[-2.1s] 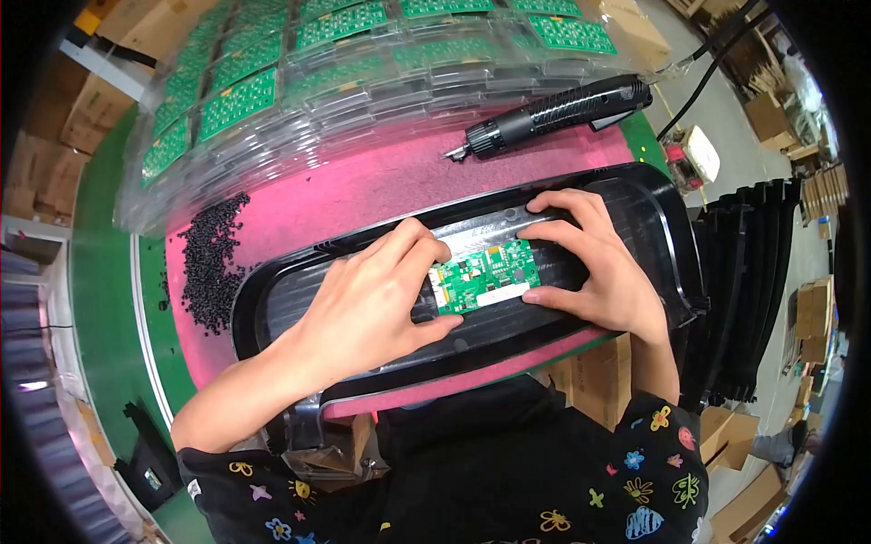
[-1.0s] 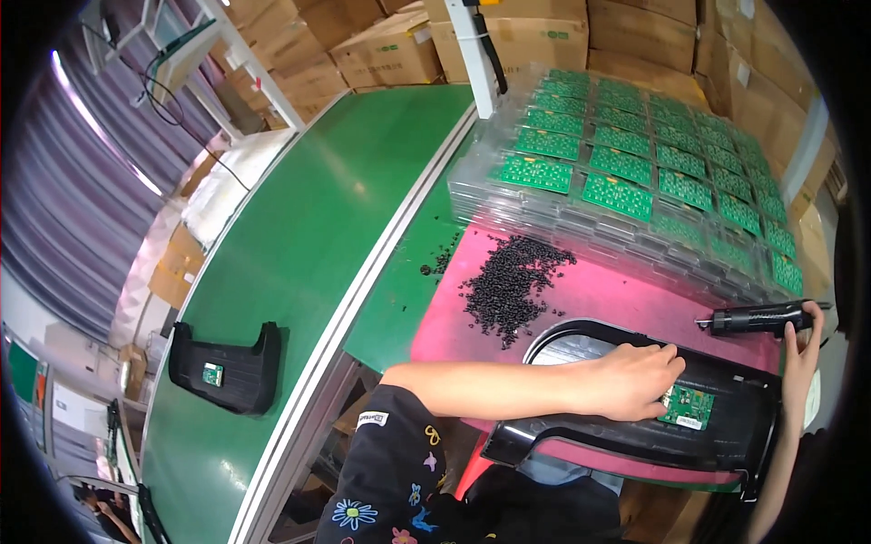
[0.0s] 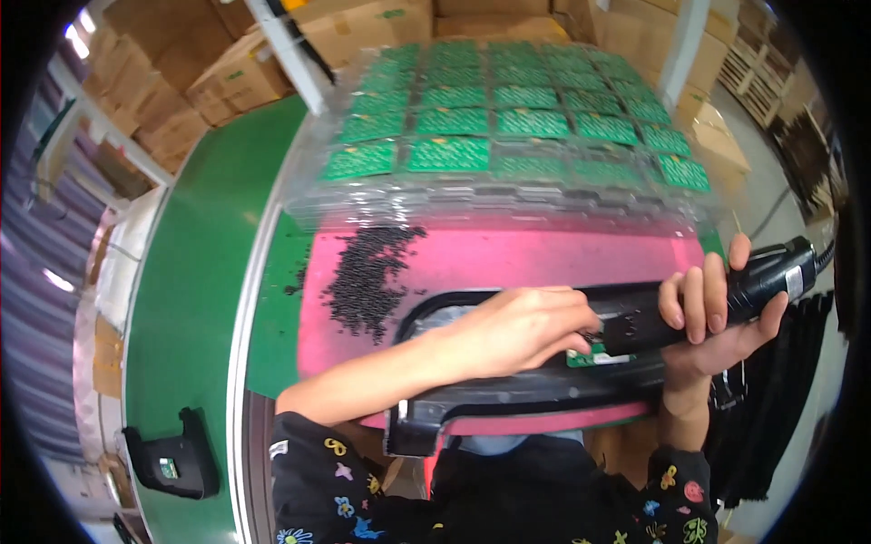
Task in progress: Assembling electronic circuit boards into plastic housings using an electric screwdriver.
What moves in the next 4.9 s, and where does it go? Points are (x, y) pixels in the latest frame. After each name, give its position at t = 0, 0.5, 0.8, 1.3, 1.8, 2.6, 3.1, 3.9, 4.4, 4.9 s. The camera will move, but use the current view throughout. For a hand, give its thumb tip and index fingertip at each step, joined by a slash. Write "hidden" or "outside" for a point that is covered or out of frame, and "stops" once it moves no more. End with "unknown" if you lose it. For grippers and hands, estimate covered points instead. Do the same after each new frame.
black electric screwdriver: (708, 302) (719, 328) (710, 338) (714, 335) (728, 280) (714, 277) (696, 330) (669, 284) (655, 262) (679, 307)
left hand: (585, 351)/(585, 330) (565, 319)/(574, 315) (570, 339)/(579, 327) (563, 353)/(569, 350) (555, 357)/(556, 342) (542, 363)/(546, 353) (569, 343)/(574, 325) (562, 308)/(549, 310) (551, 322)/(546, 314) (564, 336)/(564, 323)
right hand: (787, 292)/(740, 257) (792, 372)/(765, 298) (791, 380)/(778, 315) (786, 398)/(777, 315) (758, 292)/(711, 252) (730, 286)/(685, 247) (793, 382)/(776, 284) (703, 297)/(651, 254) (647, 285)/(608, 255) (781, 312)/(729, 264)

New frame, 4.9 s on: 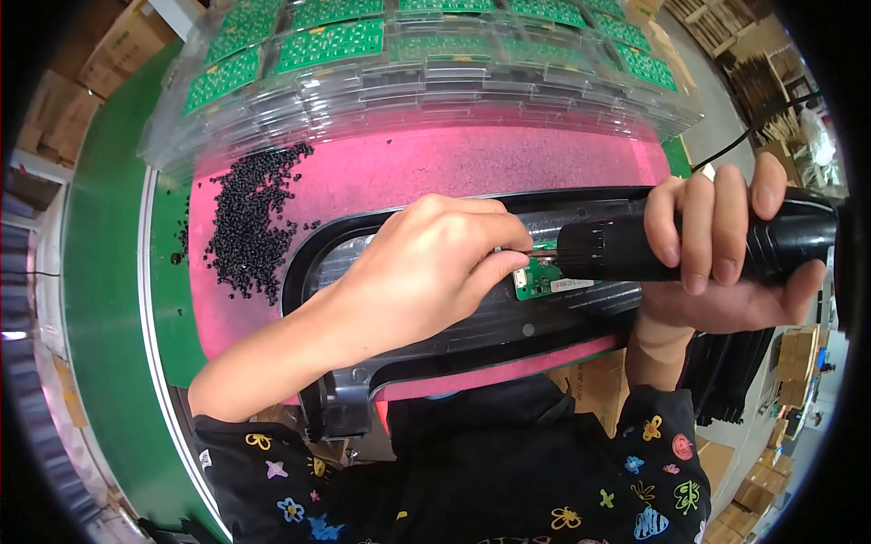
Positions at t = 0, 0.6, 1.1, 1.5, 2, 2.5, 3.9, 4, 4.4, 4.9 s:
black electric screwdriver: (694, 242) (695, 259) (700, 302) (678, 293) (697, 303) (726, 313) (638, 137) stops
black plastic housing: (517, 283) (517, 283) (517, 283) (517, 283) (517, 283) (517, 283) (523, 269) (515, 257) (489, 151) (82, 278)
green circuit board: (553, 271) (553, 271) (553, 271) (553, 271) (553, 271) (553, 271) (553, 271) (553, 271) (496, 222) (275, 316)
black plastic housing: hidden hidden hidden hidden hidden hidden hidden hidden (758, 316) (773, 303)
left hand: (516, 266)/(514, 248) (513, 281)/(517, 263) (510, 255)/(494, 254) (502, 285)/(496, 269) (516, 294)/(519, 276) (540, 325)/(553, 257) (405, 220)/(412, 174) (380, 223)/(370, 198) (204, 283)/(188, 263) (65, 361)/(69, 357)
right hand: (821, 279)/(767, 196) (809, 311)/(728, 201) (691, 421)/(653, 292) (709, 412)/(640, 273) (792, 392)/(776, 281) (793, 398)/(772, 268) (758, 234)/(766, 200) (778, 243)/(791, 231) (768, 321)/(782, 327) (780, 327)/(782, 331)

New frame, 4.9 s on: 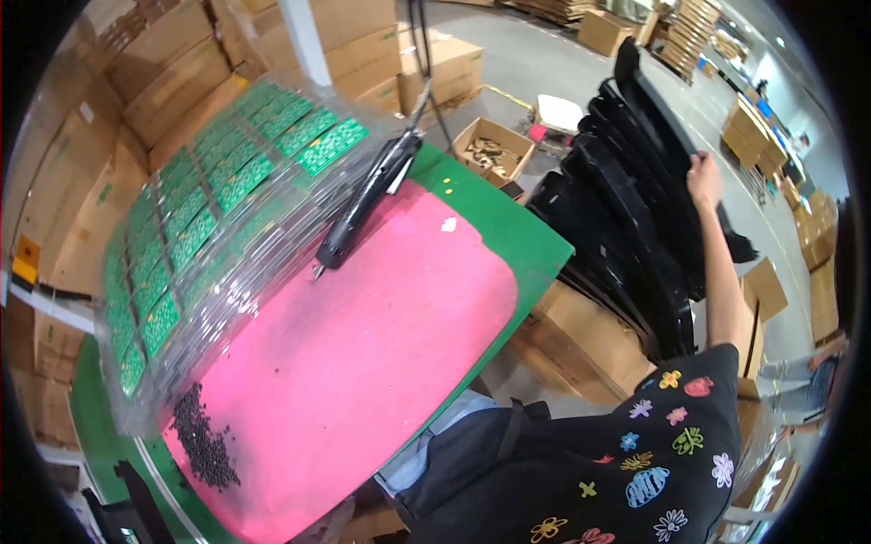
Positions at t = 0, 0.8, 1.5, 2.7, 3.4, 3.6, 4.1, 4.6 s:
black electric screwdriver: (370, 197) (370, 197) (370, 197) (370, 197) (370, 197) (370, 197) (307, 199) (291, 230)
black plastic housing: (133, 517) outside stops
green circuit board: (200, 486) outside stops
black plastic housing: (674, 143) (396, 367) (367, 385) stops
green circuit board: (306, 132) (306, 132) (276, 154) (372, 366) (342, 377) stops
left hand: outside (213, 460)/(186, 434) (268, 416)/(264, 399) (349, 415)/(322, 377) (270, 394)/(244, 363) (212, 418)/(195, 393) (221, 436)/(213, 414) (221, 433)/(216, 417)
right hand: (694, 155)/(700, 155) (482, 360)/(477, 356) (272, 167)/(228, 144) (412, 358)/(371, 321) (411, 307)/(381, 243) (429, 184)/(402, 131) (285, 186)/(297, 142) (304, 157)/(266, 168)

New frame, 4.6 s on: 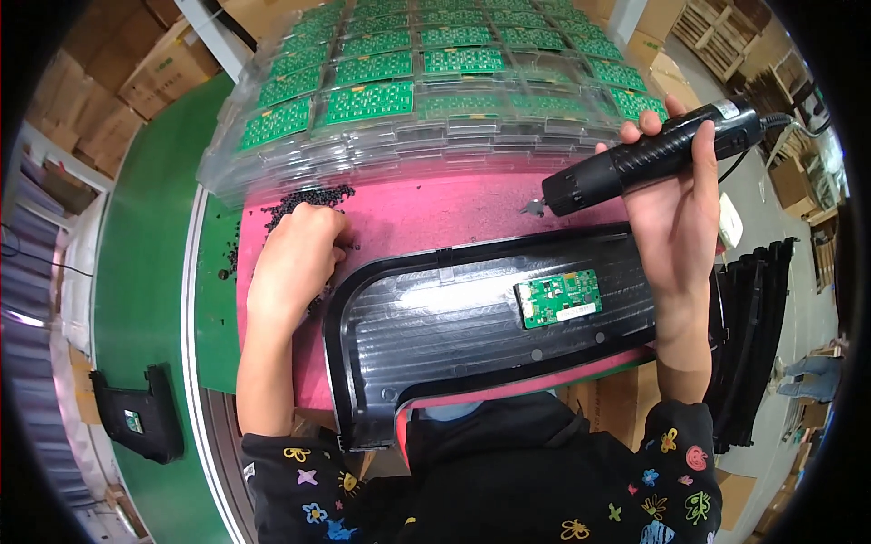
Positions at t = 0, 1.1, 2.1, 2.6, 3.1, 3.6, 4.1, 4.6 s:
black electric screwdriver: (651, 156) (685, 227) (679, 237) (684, 247) (679, 248) (684, 267) (702, 218) (695, 207)
left hand: (329, 255)/(337, 237) (532, 244)/(527, 225) (522, 285)/(535, 266) (508, 264)/(523, 248) (530, 275)/(533, 263) (531, 286)/(534, 270) (511, 326)/(511, 315) (506, 325)/(502, 316)
right hand: (708, 130)/(659, 96) (775, 223)/(737, 177) (770, 248)/(740, 200) (766, 266)/(750, 220) (782, 281)/(771, 234) (773, 331)/(773, 265) (715, 228)/(693, 190) (683, 221)/(663, 194)

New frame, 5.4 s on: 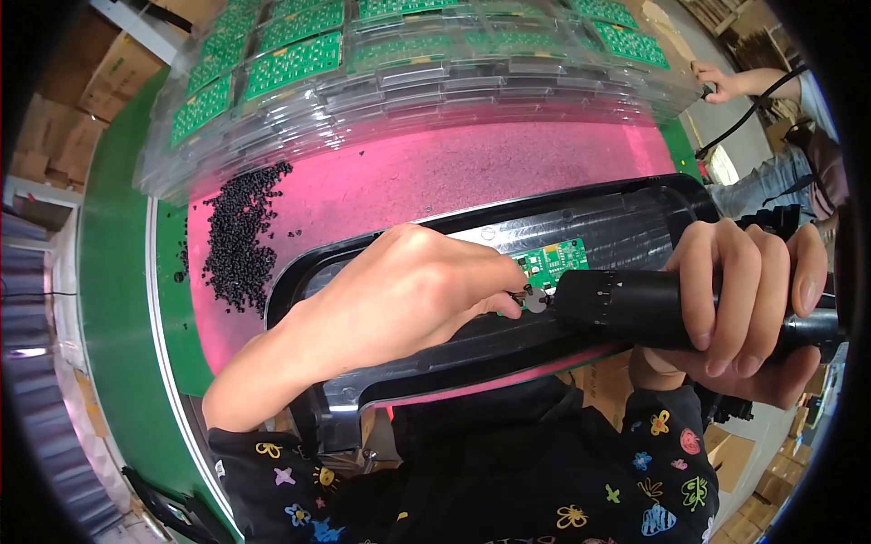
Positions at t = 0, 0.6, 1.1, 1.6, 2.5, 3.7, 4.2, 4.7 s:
black electric screwdriver: (687, 310) (680, 302) (691, 302) (686, 309) (673, 312) (653, 187) (679, 274) (684, 321)
left hand: (505, 310)/(507, 285) (496, 301)/(496, 278) (498, 289)/(503, 272) (493, 281)/(498, 269) (492, 287)/(504, 270) (478, 240)/(468, 224) (500, 268)/(499, 255) (498, 265)/(497, 249)
right hand: (786, 384)/(800, 297) (763, 394)/(784, 294) (786, 377)/(794, 292) (768, 403)/(788, 314) (755, 406)/(779, 311) (594, 216)/(565, 148) (810, 301)/(789, 218) (756, 403)/(768, 278)

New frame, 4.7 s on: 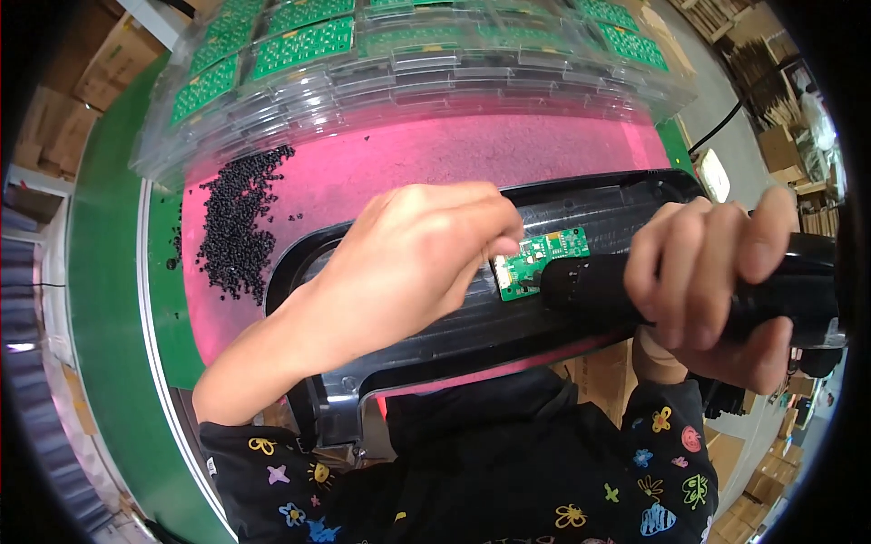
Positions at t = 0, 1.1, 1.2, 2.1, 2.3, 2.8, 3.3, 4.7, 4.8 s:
black electric screwdriver: (694, 288) (692, 272) (691, 288) (729, 248) (723, 246) (719, 209) (601, 115) stops
black plastic housing: (504, 279) (504, 279) (504, 279) (504, 279) (504, 279) (504, 279) (512, 275) (89, 440) (89, 440)
green circuit board: (542, 264) (542, 264) (542, 264) (542, 264) (542, 264) (542, 264) (539, 271) (109, 448) (89, 452)
left hand: (504, 248)/(504, 232) (494, 253)/(488, 236) (497, 268)/(496, 250) (490, 265)/(487, 184) (451, 218)/(469, 173) (435, 180)/(457, 113) (334, 249)/(342, 227) (86, 382)/(77, 348) (116, 325)/(100, 304)
right hand: (767, 362)/(767, 245) (666, 382)/(653, 254) (748, 397)/(752, 270) (763, 267)/(731, 202) (751, 260)/(721, 202) (745, 210)/(699, 168) (779, 235)/(775, 187) (794, 297)/(802, 294) (784, 295)/(794, 288)

